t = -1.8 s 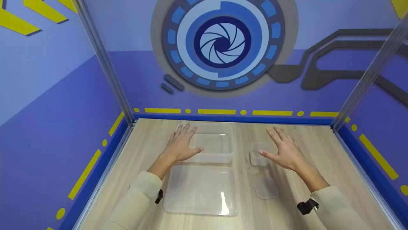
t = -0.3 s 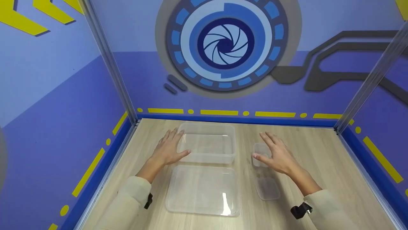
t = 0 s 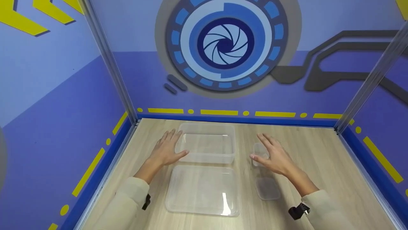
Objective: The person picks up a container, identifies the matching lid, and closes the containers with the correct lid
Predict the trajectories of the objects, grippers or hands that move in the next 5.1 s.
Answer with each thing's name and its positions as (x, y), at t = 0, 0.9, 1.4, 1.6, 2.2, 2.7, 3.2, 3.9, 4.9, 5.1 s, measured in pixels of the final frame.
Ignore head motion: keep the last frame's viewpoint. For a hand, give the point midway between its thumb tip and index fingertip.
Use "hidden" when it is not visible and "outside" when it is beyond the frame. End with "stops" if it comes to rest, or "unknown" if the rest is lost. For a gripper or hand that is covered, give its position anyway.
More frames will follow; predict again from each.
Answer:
left hand: (187, 143) (184, 146) (184, 149) (183, 150) (183, 151) (181, 152) (177, 157) (177, 168) (172, 179) (172, 181)
right hand: (257, 147) (252, 151) (249, 156) (248, 157) (246, 160) (243, 162) (242, 165) (240, 171) (235, 174) (236, 175)

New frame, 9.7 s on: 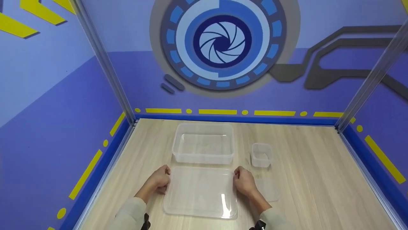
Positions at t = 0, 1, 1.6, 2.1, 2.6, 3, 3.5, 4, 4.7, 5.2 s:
large clear rectangular plastic lid: (201, 191) (201, 191) (200, 191) (200, 189) (201, 188) (201, 187) (201, 185) (202, 179) (206, 168) (208, 159)
left hand: (170, 181) (171, 180) (173, 177) (174, 174) (174, 173) (174, 172) (174, 169) (173, 163) (175, 153) (175, 145)
right hand: (237, 177) (237, 177) (237, 178) (237, 176) (238, 175) (238, 177) (238, 174) (240, 168) (242, 156) (244, 150)

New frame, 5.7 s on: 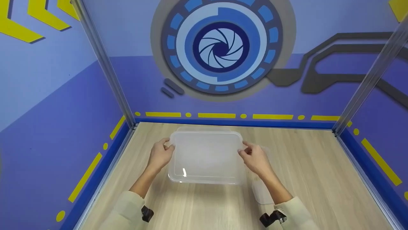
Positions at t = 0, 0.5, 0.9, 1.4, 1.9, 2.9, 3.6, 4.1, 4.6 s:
large clear rectangular plastic lid: (207, 157) (207, 152) (208, 148) (209, 144) (208, 142) stops
left hand: (174, 144) (174, 140) (174, 137) (174, 135) (173, 133) (172, 136) (171, 138) (171, 141) (172, 144)
right hand: (243, 148) (244, 145) (246, 142) (248, 140) (246, 138) (244, 139) (243, 142) stops

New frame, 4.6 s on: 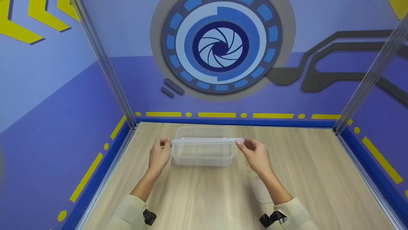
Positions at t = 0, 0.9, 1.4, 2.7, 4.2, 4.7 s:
left hand: (172, 143) (173, 146) (175, 149) (176, 153) (175, 151) (174, 147)
right hand: (243, 143) (244, 145) (248, 150) (246, 154) (241, 151) (239, 148)

